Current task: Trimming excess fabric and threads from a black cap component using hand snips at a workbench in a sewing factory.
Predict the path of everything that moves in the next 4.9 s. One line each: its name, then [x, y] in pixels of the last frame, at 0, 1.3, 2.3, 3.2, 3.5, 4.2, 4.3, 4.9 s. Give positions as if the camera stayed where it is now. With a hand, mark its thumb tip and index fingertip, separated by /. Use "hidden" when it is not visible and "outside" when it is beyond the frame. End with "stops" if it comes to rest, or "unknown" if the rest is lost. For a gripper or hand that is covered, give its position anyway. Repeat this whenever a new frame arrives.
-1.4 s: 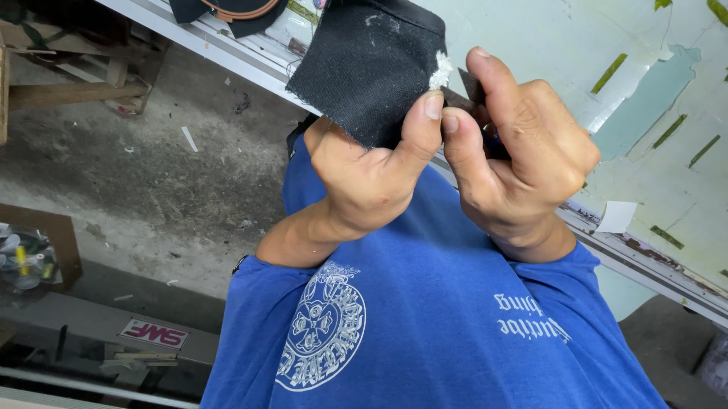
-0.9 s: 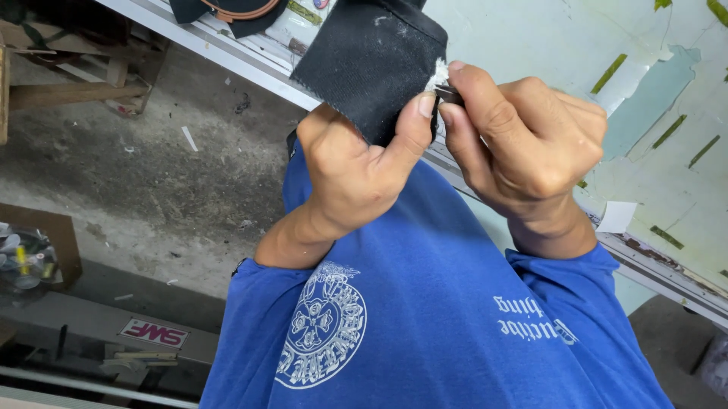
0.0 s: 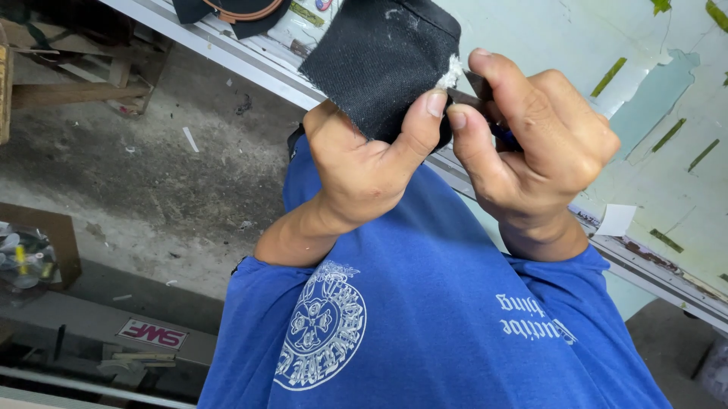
black fabric cap piece: [381, 66] [398, 64] [374, 65] [392, 63] [387, 63] [372, 68] stops
red and blue thread snips: [480, 105] [495, 91] [454, 95] [488, 107] [486, 111] [479, 118] [478, 117] [480, 132]
left hand: [434, 94]/[427, 92] [426, 84]/[426, 86] [422, 97]/[418, 93] [424, 91]/[410, 103] [421, 102]/[412, 112] [423, 103]/[409, 96] [420, 106]/[408, 102] [418, 112]/[402, 106]
right hand: [464, 97]/[476, 64] [484, 86]/[469, 71] [452, 101]/[454, 72] [452, 109]/[464, 77] [453, 109]/[468, 82] [451, 105]/[471, 74] [453, 106]/[474, 76] [455, 121]/[478, 90]

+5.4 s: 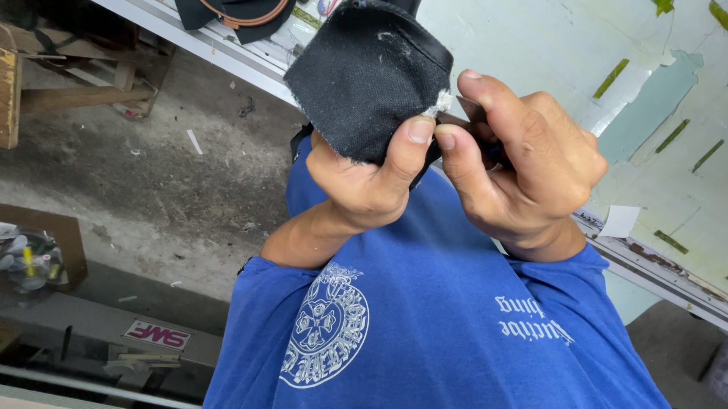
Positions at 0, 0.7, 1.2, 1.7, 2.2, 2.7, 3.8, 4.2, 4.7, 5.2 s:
black fabric cap piece: [370, 80] [375, 70] [367, 74] [365, 77] [366, 66] [391, 67] [378, 71] [368, 75] [376, 63] [324, 47]
red and blue thread snips: [478, 127] [479, 124] [472, 122] [454, 110] [450, 107] [504, 98] [484, 116] [479, 114] [453, 94] [453, 101]
left hand: [422, 118]/[409, 116] [419, 106]/[407, 113] [415, 109]/[408, 107] [413, 104]/[410, 114] [413, 98]/[408, 108] [423, 100]/[413, 115] [419, 104]/[410, 118] [421, 103]/[417, 107] [416, 91]/[411, 92] [334, 46]/[328, 44]
right hand: [450, 114]/[471, 85] [452, 115]/[467, 81] [447, 115]/[467, 79] [440, 106]/[455, 72] [441, 105]/[433, 98] [479, 102]/[475, 76] [455, 107]/[471, 83] [449, 104]/[464, 79] [447, 92]/[441, 89] [489, 56]/[465, 65]

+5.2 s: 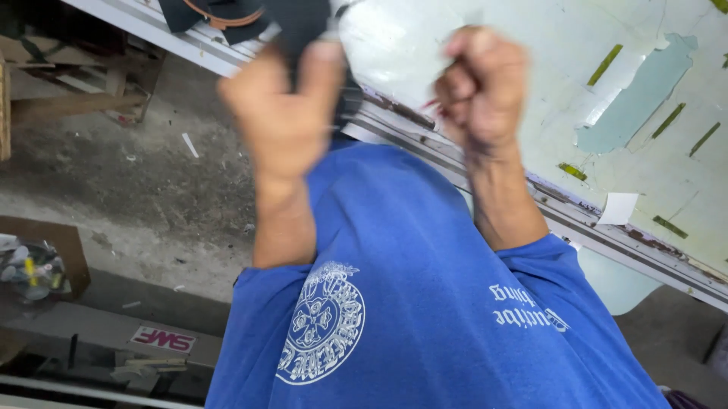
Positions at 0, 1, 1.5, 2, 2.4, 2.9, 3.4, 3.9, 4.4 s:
black fabric cap piece: [309, 45] [222, 5] [380, 25] [392, 13] [395, 21] [465, 80] outside outside outside
red and blue thread snips: [444, 97] [429, 82] stops
red and blue thread snips: hidden outside [480, 138] [507, 109] [500, 101] [675, 17] [548, 94] [539, 85] [553, 88]
left hand: [319, 45]/[314, 43] [270, 44]/[267, 78] [419, 86]/[408, 81] [454, 75]/[436, 60] [453, 71]/[440, 64] [485, 124]/[463, 122] [461, 50]/[454, 62] [463, 47]/[451, 67] [469, 55]/[459, 53]
right hand: [480, 49]/[455, 59] outside [450, 140]/[457, 115] [470, 126]/[517, 43] [469, 109]/[516, 37] [593, 49]/outside [495, 92]/[530, 34] [493, 82]/[520, 33] [506, 86]/[528, 38]

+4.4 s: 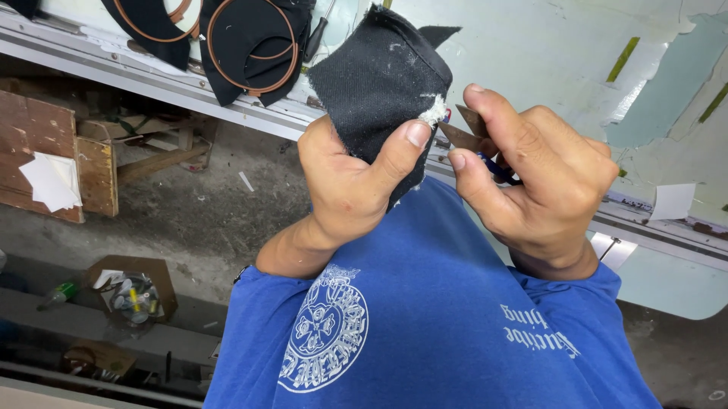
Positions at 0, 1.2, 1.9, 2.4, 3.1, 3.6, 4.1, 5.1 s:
black fabric cap piece: [382, 85] [433, 105] [440, 100] [438, 102] [433, 104] [426, 98] [411, 96] [422, 87]
red and blue thread snips: [445, 116] hidden [507, 177] [503, 176] [500, 174] [497, 157] [477, 140] [505, 161]
red and blue thread snips: [483, 145] [492, 64] stops
left hand: [421, 126]/[419, 120] [450, 119]/[452, 122] [470, 136]/[450, 133] [462, 145]/[444, 131] [459, 142]/[438, 138] [456, 129]/[424, 137] [454, 117]/[434, 114] [458, 122]/[445, 107]
right hand: [463, 137]/[474, 98] [465, 99]/[464, 97] [481, 173]/[498, 150] [479, 171]/[495, 151] [476, 170]/[490, 148] [468, 144]/[491, 117] [470, 130]/[486, 115] [483, 143]/[505, 106]

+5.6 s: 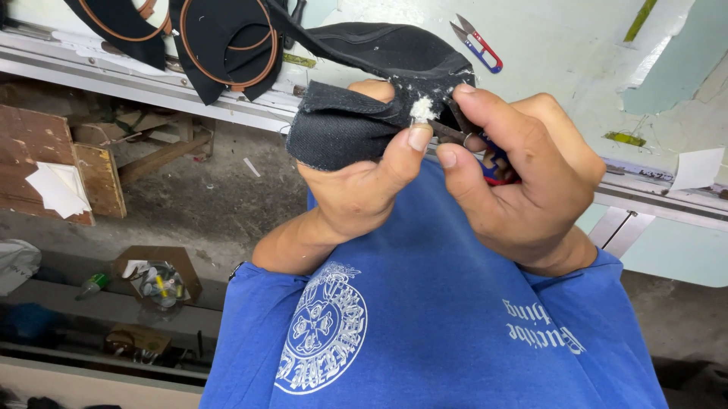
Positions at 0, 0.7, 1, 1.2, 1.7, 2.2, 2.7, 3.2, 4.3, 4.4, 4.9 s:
black fabric cap piece: [381, 91] [370, 92] [359, 83] [351, 85] [354, 88] [349, 79] [353, 85] [342, 71] [345, 83] [345, 84] [349, 100]
red and blue thread snips: [483, 150] [456, 139] [433, 115] [435, 116] [462, 133] [425, 107] [442, 114] [440, 101] [450, 122] [450, 123] [461, 134]
left hand: [422, 126]/[405, 122] [409, 110]/[402, 104] [413, 109]/[408, 109] [413, 112]/[408, 115] [413, 117]/[408, 123] [406, 108]/[379, 123] [407, 110]/[406, 113] [394, 101]/[388, 111] [417, 128]/[409, 106] [412, 119]/[400, 93] [413, 128]/[405, 114]
right hand: [448, 142]/[470, 98] [428, 134]/[462, 99] [438, 121]/[440, 95] [437, 127]/[440, 98] [439, 132]/[460, 92] [431, 115]/[435, 89] [438, 126]/[441, 88] [442, 96]/[431, 72] [444, 128]/[448, 87] [443, 123]/[449, 85] [446, 135]/[459, 92]

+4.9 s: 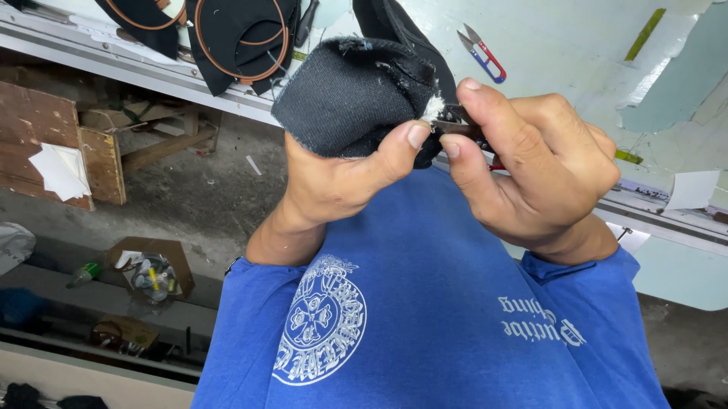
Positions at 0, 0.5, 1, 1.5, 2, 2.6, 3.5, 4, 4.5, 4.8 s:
black fabric cap piece: [364, 93] [361, 95] [367, 93] [395, 115] [385, 113] [383, 115] [394, 108] [396, 118] [382, 88] [381, 112]
red and blue thread snips: [469, 133] [467, 127] [452, 113] [510, 107] [489, 139] [486, 137] [457, 111] [583, 95] [523, 144] [496, 147]
left hand: [423, 123]/[416, 110] [428, 122]/[410, 112] [432, 117]/[420, 105] [440, 126]/[427, 116] [440, 141]/[449, 104] [437, 135]/[433, 124] [435, 112]/[423, 98] [436, 127]/[434, 140] [435, 106]/[425, 114] [437, 129]/[440, 121]
right hand: [455, 133]/[469, 92] [448, 122]/[464, 81] [457, 121]/[458, 93] [513, 107]/[494, 82] [470, 128]/[483, 105] [468, 124]/[483, 103] [462, 115]/[461, 93] [558, 93]/[576, 46] [490, 120]/[517, 88] [472, 133]/[495, 103]

